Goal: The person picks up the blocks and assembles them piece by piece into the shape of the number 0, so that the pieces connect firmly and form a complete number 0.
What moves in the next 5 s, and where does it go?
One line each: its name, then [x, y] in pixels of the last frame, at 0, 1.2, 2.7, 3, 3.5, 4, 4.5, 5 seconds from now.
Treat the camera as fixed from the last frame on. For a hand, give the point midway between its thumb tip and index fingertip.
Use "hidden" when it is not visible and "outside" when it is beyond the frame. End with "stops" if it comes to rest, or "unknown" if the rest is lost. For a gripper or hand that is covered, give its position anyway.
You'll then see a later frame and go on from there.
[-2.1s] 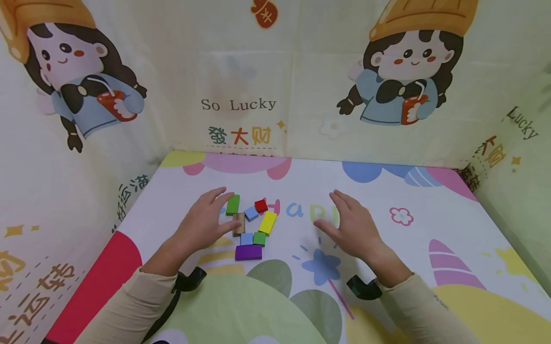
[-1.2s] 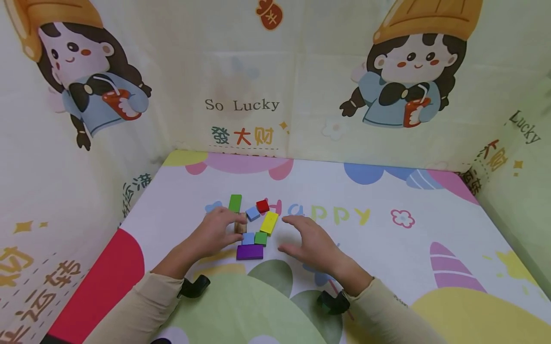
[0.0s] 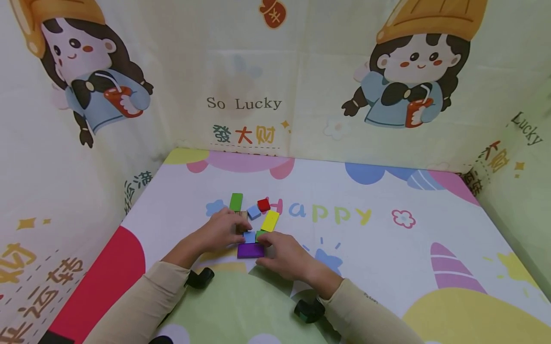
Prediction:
purple rectangular block: [251, 250] [251, 256] [251, 261] [251, 261] [250, 263] [249, 268] [244, 271] [239, 270]
light blue square block: [250, 237] [248, 242] [242, 246] [242, 248] [239, 249] [234, 252] [230, 253] [228, 254]
left hand: [247, 239] [246, 244] [243, 249] [242, 250] [239, 252] [234, 256] [231, 258] [230, 258]
right hand: [254, 255] [255, 260] [255, 264] [256, 264] [255, 266] [253, 272] [248, 276] [243, 274]

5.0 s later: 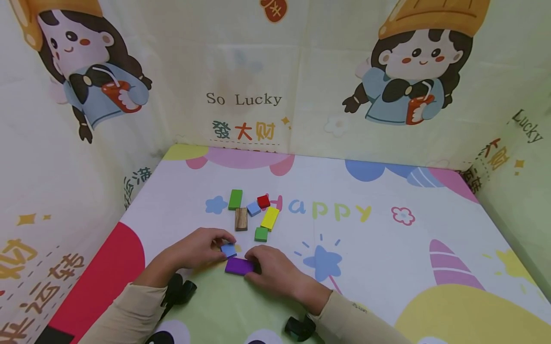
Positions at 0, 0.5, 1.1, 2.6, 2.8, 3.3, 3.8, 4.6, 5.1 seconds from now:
right hand: [243, 271] [242, 268] [242, 267] [247, 257] [252, 249] [257, 243] stops

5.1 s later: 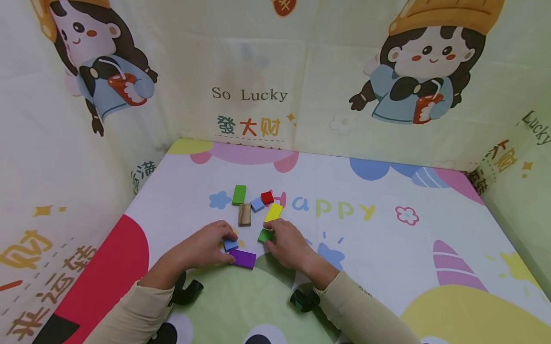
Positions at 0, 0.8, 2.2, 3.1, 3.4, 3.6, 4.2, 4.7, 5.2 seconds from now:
green square block: [265, 235] [266, 236] [263, 243] [262, 245] stops

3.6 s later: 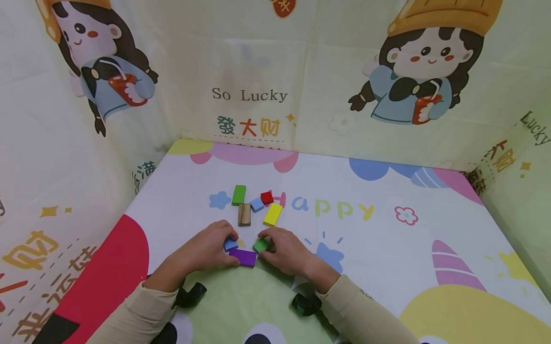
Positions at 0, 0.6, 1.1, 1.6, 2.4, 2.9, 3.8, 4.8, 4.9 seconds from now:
right hand: [256, 249] [256, 250] [256, 250] [256, 250] [259, 244] [269, 224] [276, 216] stops

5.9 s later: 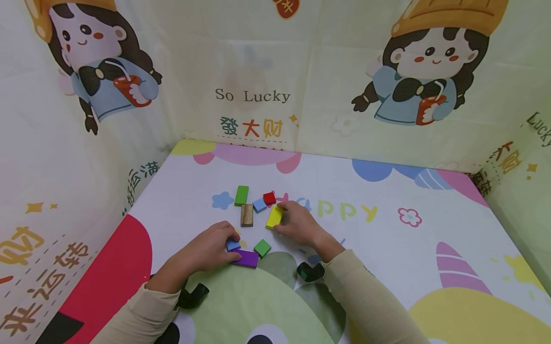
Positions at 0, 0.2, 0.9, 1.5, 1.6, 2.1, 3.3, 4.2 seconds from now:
yellow rectangular block: [275, 217] [275, 219] [273, 223] [273, 226] stops
right hand: [275, 218] [274, 220] [273, 223] [272, 227] [272, 227] [272, 229] stops

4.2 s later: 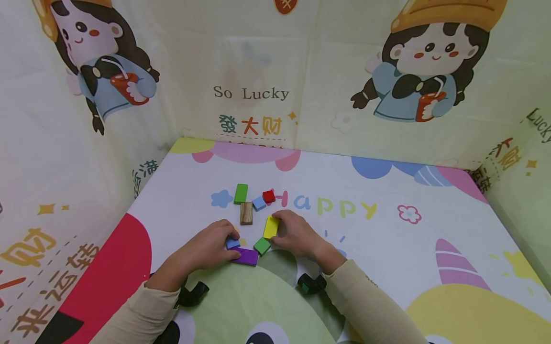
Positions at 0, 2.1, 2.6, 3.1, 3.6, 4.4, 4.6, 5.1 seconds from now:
right hand: [271, 230] [269, 229] [269, 229] [269, 226] [271, 216] [272, 204] stops

